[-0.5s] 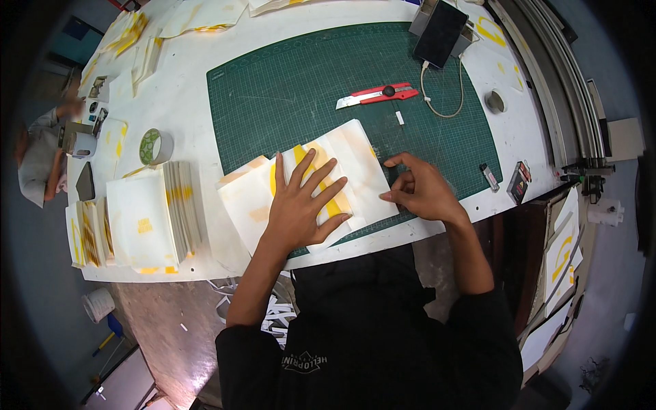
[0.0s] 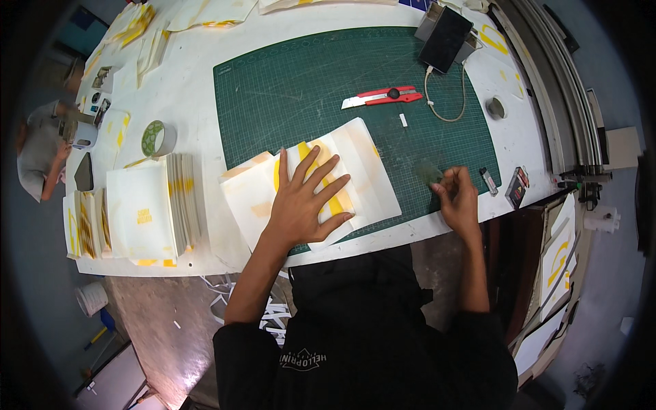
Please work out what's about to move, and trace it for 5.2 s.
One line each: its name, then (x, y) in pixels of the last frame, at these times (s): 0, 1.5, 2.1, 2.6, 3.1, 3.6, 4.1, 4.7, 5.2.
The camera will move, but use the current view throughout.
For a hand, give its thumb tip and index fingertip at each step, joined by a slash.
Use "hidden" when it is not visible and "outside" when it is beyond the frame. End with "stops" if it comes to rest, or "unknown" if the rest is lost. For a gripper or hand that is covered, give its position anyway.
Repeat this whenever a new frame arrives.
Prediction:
clear plastic creasing strip: (428, 173) (411, 221) (426, 191) (426, 191) (426, 191) (426, 191) (425, 191) (382, 185) (377, 128)
left hand: (350, 214)/(349, 179) (346, 213)/(347, 180) (227, 210)/(232, 151) (328, 203)/(317, 171) (337, 205)/(333, 170) (355, 206)/(344, 157) (359, 207)/(346, 159) stops
right hand: (432, 186)/(442, 172) (421, 222)/(419, 216) (327, 247)/(317, 208) (398, 211)/(423, 182) (364, 228)/(381, 191) (365, 224)/(379, 188) (420, 203)/(436, 192) (395, 192)/(393, 176) (382, 135)/(375, 126)

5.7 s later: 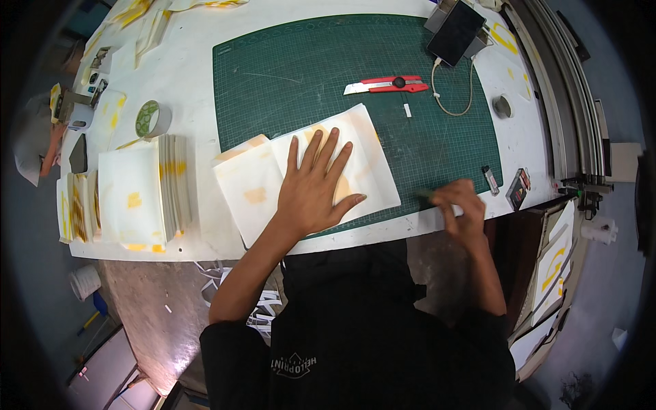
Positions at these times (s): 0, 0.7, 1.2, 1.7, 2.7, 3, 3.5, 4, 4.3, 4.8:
stack of white and yellow paper sheets: (310, 174) (308, 172) (308, 167) (295, 190) (300, 189) (302, 189) (292, 165) (306, 182) (309, 173) (299, 184)
clear plastic creasing strip: (437, 200) (436, 177) stops
right hand: (434, 203)/(436, 196) (356, 151)/(379, 158) (367, 157)/(371, 148) (392, 193)/(395, 174) (363, 202)/(383, 134) (361, 208)/(376, 133) (368, 170)/(371, 138) (383, 171)/(378, 154) (377, 172)/(372, 160) (370, 181)/(368, 167)

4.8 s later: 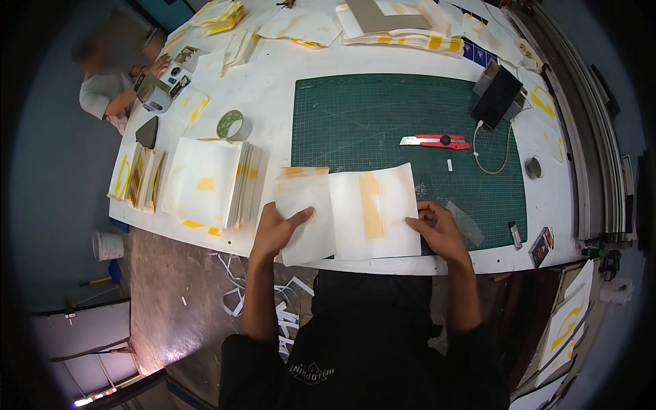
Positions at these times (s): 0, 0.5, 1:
stack of white and yellow paper sheets: (351, 213) (378, 212) (383, 216)
left hand: (311, 210)/(304, 198) (352, 223)/(353, 209) (364, 222)/(347, 204)

